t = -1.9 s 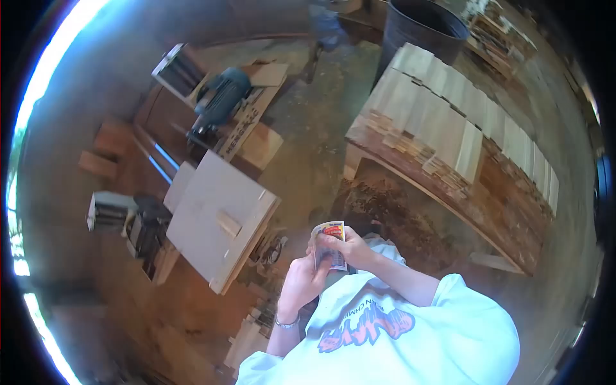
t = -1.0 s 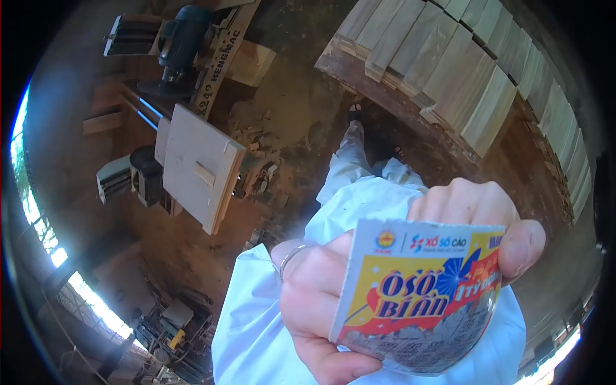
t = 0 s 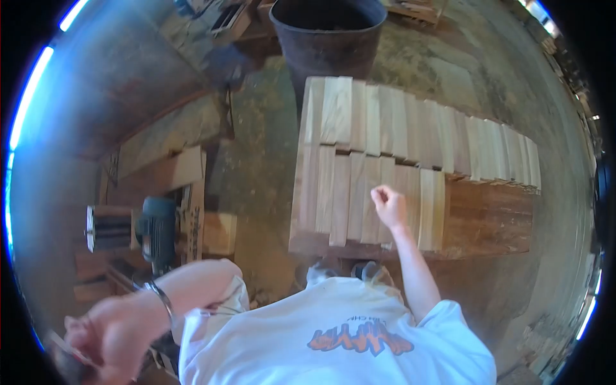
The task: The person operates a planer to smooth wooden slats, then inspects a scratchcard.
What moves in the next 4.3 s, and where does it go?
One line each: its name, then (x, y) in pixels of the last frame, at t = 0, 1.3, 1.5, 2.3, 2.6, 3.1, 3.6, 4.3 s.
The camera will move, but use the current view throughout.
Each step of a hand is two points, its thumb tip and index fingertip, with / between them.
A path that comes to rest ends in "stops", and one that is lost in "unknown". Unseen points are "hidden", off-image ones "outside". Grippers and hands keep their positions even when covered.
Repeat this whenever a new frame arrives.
left hand: (80, 352)/(66, 344) (396, 58)/(388, 63) (508, 242)/(525, 250) unknown
right hand: (372, 191)/(373, 193) (372, 191)/(378, 198) (373, 194)/(378, 200) (476, 292)/(471, 290) (478, 332)/(475, 330) (411, 371)/(410, 367) outside/(409, 383) (408, 375)/(409, 373)

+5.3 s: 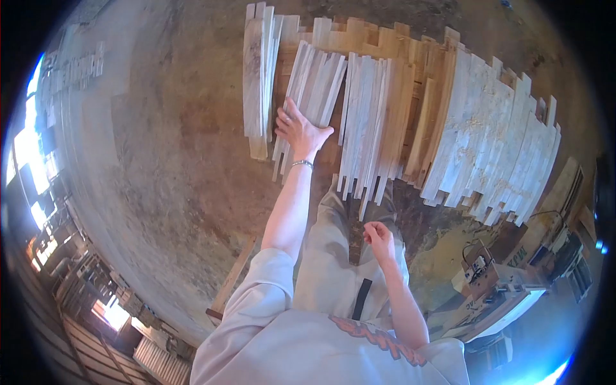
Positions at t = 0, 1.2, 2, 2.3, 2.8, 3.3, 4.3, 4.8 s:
bundle of wooden slats: (309, 104) (491, 340) (531, 303) (527, 298) (519, 293) (515, 286) stops
left hand: (328, 129)/(286, 99) (455, 370)/(495, 369) (534, 317)/(539, 324) (534, 296)/(535, 309) (545, 291)/(556, 285) (541, 286)/(542, 282) (539, 290)/(544, 282) (546, 284)/(552, 274)
right hand: (367, 224)/(364, 226) (469, 382)/(483, 361) (522, 325)/(522, 317) (534, 314)/(537, 315) (530, 305)/(531, 303) (529, 297)/(530, 307) (524, 311)/(526, 308) (522, 313)/(525, 309)

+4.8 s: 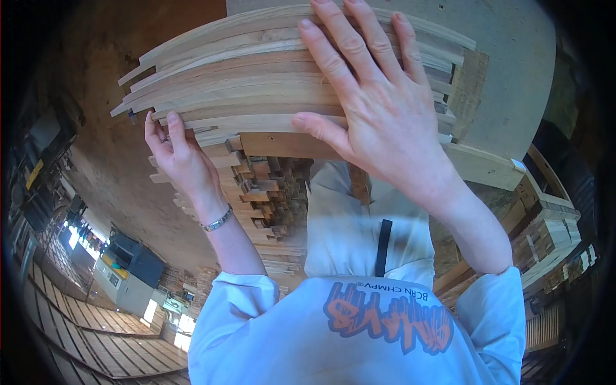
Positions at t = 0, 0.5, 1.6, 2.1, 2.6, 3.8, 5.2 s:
bundle of wooden slats: (298, 75) (295, 71) (304, 75) (303, 76) (301, 70) (303, 67) (250, 74)
left hand: (171, 116)/(154, 110) (175, 109)/(161, 107) (122, 110)/(115, 109) (135, 94)/(127, 94) (149, 79)/(141, 80) (169, 66)/(158, 66) (188, 126)/(151, 41)
right hand: (301, 115)/(312, 25) (306, 101)/(308, 18) unknown

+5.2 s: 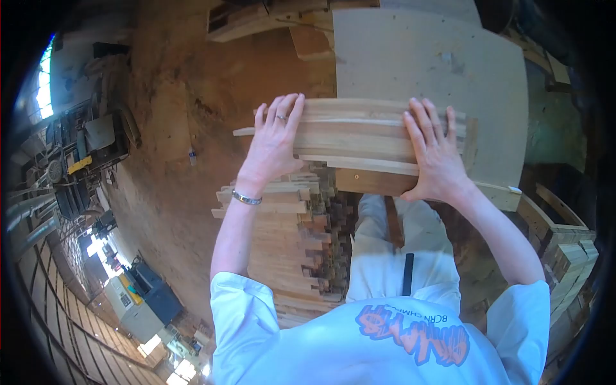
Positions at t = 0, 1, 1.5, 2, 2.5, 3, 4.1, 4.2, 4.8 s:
bundle of wooden slats: (356, 133) (350, 118) (349, 28) outside outside outside outside outside (384, 113)
sliding saw table: (428, 98) (434, 74) outside outside outside outside outside outside (433, 70)
bunch of short wooden offcuts: hidden hidden hidden hidden hidden hidden (286, 148) (291, 182) (274, 247)
left hand: (301, 159)/(302, 96) (307, 144)/(304, 83) (302, 60)/(301, 4) outside outside outside (276, 157)/(276, 138) (284, 190)/(287, 167) (264, 252)/(263, 229)
right hand: (409, 191)/(410, 113) (409, 184)/(407, 97) (416, 87)/(398, 5) outside unknown

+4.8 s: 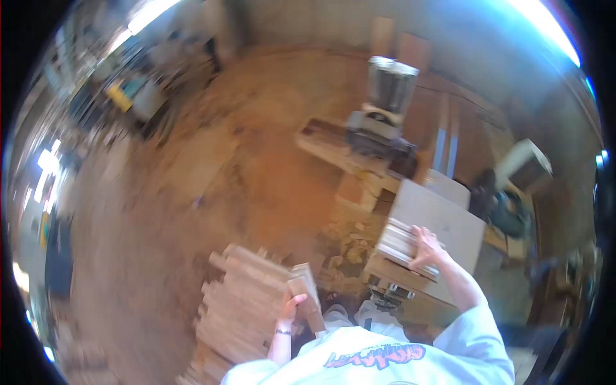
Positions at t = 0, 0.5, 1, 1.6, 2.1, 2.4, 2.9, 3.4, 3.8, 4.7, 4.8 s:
bundle of wooden slats: (406, 247) (439, 327) outside outside outside outside outside outside outside outside outside
sliding saw table: (433, 236) (428, 217) stops
bunch of short wooden offcuts: (307, 296) (345, 271) (531, 331) hidden hidden hidden hidden hidden hidden hidden hidden
left hand: (302, 295)/(302, 282) (340, 280)/(329, 252) (535, 342)/(535, 307) unknown
right hand: (411, 268)/(416, 226) (434, 336)/(434, 308) outside outside outside outside outside outside outside outside outside

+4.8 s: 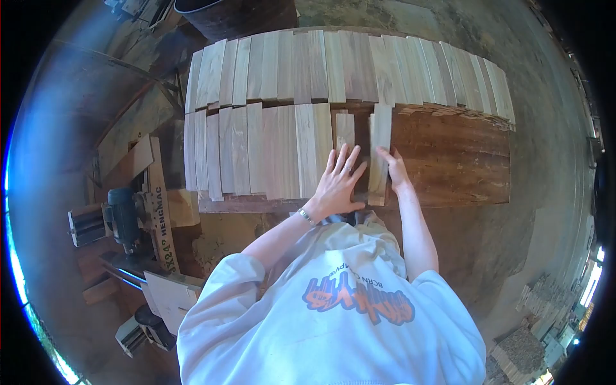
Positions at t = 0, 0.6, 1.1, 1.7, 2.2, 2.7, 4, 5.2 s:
bundle of wooden slats: (379, 154) (368, 148) (364, 169) hidden hidden hidden hidden hidden
left hand: (365, 196)/(363, 158) (358, 171)/(356, 142) (358, 168)/(359, 140) (391, 351)/(415, 350) (363, 371)/(384, 375) (360, 362)/(380, 365) (363, 348)/(380, 354) (363, 354)/(378, 362)
right hand: (379, 147)/(378, 142) (366, 150)/(366, 163) (382, 241)/(382, 236) (338, 341)/(335, 336) (323, 359)/(322, 353) (338, 368)/(334, 370) stops

